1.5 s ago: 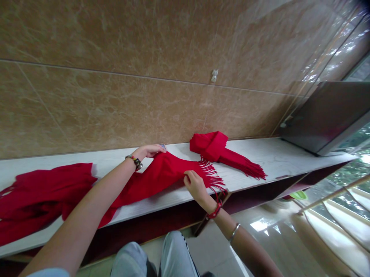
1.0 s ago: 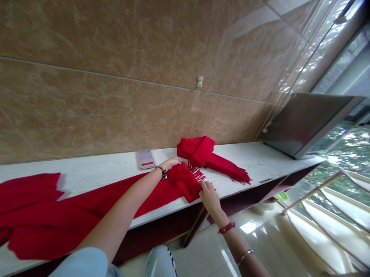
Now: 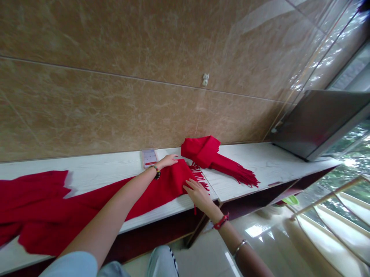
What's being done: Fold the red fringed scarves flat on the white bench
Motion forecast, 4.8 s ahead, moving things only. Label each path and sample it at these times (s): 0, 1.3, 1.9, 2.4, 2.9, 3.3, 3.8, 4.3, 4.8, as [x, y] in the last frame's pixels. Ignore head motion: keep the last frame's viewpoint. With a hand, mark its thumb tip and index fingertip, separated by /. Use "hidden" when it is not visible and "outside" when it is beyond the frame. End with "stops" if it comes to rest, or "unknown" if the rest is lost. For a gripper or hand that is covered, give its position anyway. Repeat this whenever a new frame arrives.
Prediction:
long red fringed scarf: [90, 205] [83, 205] [83, 205] [86, 204] [61, 208] [74, 227] [82, 212] [90, 213] [84, 207]
left hand: [178, 162]/[180, 157] [170, 165]/[169, 167] [168, 168]/[170, 166] [166, 179]/[166, 166] [110, 195]/[115, 184] [98, 204]/[105, 190] [74, 228]/[87, 209] unknown
right hand: [189, 191]/[183, 186] [198, 181]/[193, 177] [197, 181]/[192, 176] [180, 186]/[184, 176] [168, 180]/[170, 171] [160, 182]/[163, 172] [120, 212]/[117, 202] [130, 204]/[126, 196] [129, 203]/[126, 196]

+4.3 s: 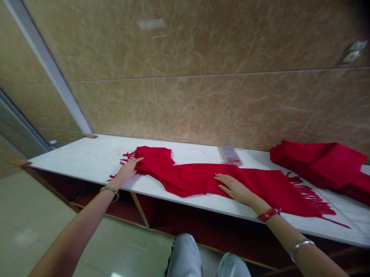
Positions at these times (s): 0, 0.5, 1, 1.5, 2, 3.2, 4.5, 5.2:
long red fringed scarf: [188, 179] [185, 173] [186, 169] [189, 167] [192, 168] [188, 170] [189, 166] [189, 161]
right hand: [219, 186]/[213, 178] [218, 185]/[213, 177] [207, 176]/[194, 169] [199, 171]/[193, 163] [206, 171]/[196, 164] [210, 172]/[206, 173] [207, 175]/[207, 176] [213, 171]/[214, 172]

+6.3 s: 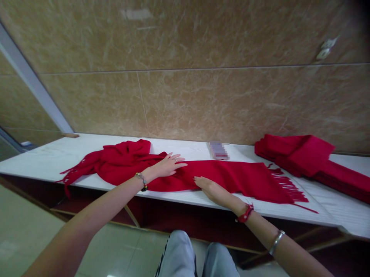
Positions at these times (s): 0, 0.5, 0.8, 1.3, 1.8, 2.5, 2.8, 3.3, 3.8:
long red fringed scarf: [165, 181] [169, 175] [170, 176] [166, 170] [161, 169] [161, 172] [162, 171] [162, 170] [164, 179]
left hand: [175, 170]/[185, 167] [156, 182]/[166, 184] [156, 179]/[165, 180] [174, 189]/[182, 187] [186, 183]/[193, 176] [217, 173]/[217, 164] [207, 173]/[208, 166] [195, 174]/[196, 166] [173, 171]/[175, 164]
right hand: [201, 187]/[190, 183] [202, 188]/[190, 184] [208, 189]/[196, 184] [206, 194]/[197, 182] [230, 172]/[225, 163] [246, 173]/[243, 165] [248, 173]/[245, 165] [207, 176]/[205, 166] [212, 177]/[209, 168]

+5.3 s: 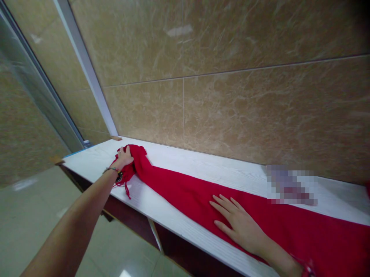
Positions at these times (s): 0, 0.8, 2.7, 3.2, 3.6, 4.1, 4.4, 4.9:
long red fringed scarf: [191, 194] [205, 205] [222, 202] [219, 212] [223, 212] [193, 190] stops
left hand: [137, 154]/[134, 146] [180, 208]/[185, 209] [152, 181]/[160, 183] [200, 200]/[203, 192] unknown
right hand: [215, 223]/[209, 204] [223, 242]/[212, 228] [242, 234]/[227, 222] [243, 254]/[228, 223] [256, 243]/[242, 214] [352, 255]/[331, 232] outside outside/[365, 218]

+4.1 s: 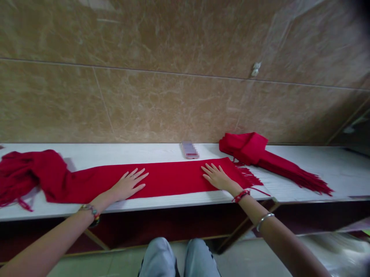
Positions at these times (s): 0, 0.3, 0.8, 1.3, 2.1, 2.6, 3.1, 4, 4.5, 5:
long red fringed scarf: [119, 177] [116, 177] [119, 177] [121, 176] [136, 181] [177, 161] [164, 170] [159, 176] [150, 173] [149, 175]
left hand: [144, 186]/[148, 174] [148, 178]/[150, 168] [154, 173]/[156, 165] [160, 168]/[163, 162] [168, 160]/[165, 162] [209, 134]/[208, 134] unknown
right hand: [205, 176]/[201, 170] [226, 175]/[220, 172] [216, 164]/[214, 159] [178, 197]/[172, 192] [177, 186]/[177, 188] [238, 155]/[234, 157] [254, 175]/[248, 174] [254, 180]/[242, 179] [240, 177]/[230, 172] [249, 182]/[236, 173]

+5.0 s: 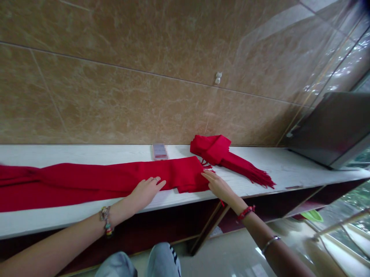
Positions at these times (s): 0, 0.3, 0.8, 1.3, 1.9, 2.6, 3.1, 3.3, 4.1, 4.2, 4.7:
left hand: [153, 189]/[164, 184] [153, 173]/[162, 171] [166, 188]/[168, 186] [176, 177]/[173, 165] [175, 181]/[175, 167] [104, 179]/[102, 168] [38, 191]/[58, 184] [36, 182]/[50, 176] [23, 184]/[45, 176] [25, 184]/[44, 176] outside/[39, 197]
right hand: [210, 183]/[200, 174] [209, 174]/[199, 167] [204, 179]/[198, 175] [184, 168]/[186, 161] [185, 172]/[187, 164] [174, 173]/[175, 165] [133, 196]/[128, 195] [139, 191]/[126, 188] [143, 192]/[133, 190] [145, 188]/[137, 188] [148, 197]/[140, 196]

